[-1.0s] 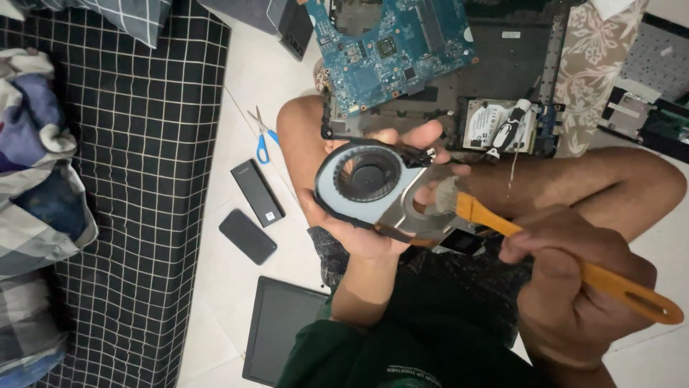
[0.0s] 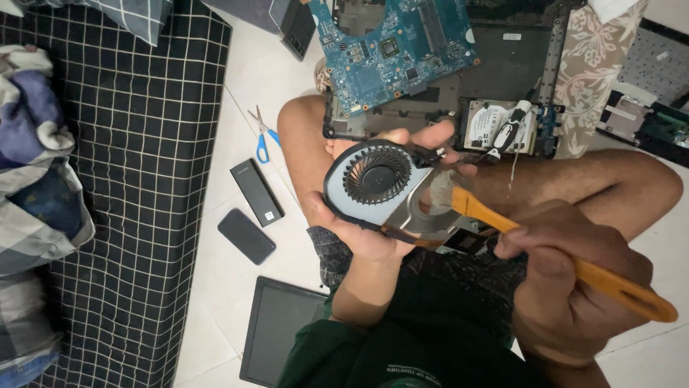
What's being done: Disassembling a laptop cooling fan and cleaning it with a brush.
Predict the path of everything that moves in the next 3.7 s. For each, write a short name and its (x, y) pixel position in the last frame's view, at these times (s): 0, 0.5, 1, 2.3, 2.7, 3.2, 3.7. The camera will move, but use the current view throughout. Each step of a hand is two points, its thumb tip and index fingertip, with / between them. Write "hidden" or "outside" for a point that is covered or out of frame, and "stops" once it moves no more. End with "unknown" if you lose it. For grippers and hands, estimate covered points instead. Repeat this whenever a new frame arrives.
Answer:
laptop cooling fan with heatsink: (396, 194) (396, 193) (407, 189) (394, 193) (406, 205) (433, 240) (414, 200)
orange-handled brush: (551, 250) (541, 216) (525, 179) (542, 227) (566, 247) (555, 277) (551, 229)
left hand: (312, 195)/(407, 138) (315, 195)/(408, 135) (335, 199)/(420, 131) (319, 198)/(406, 140) (321, 210)/(385, 141) (337, 225)/(431, 176) (331, 193)/(420, 141)
right hand: (541, 245)/(518, 229) (539, 198)/(531, 196) (543, 166)/(527, 169) (545, 218)/(526, 200) (564, 220)/(537, 232) (552, 281)/(541, 286) (545, 209)/(482, 226)

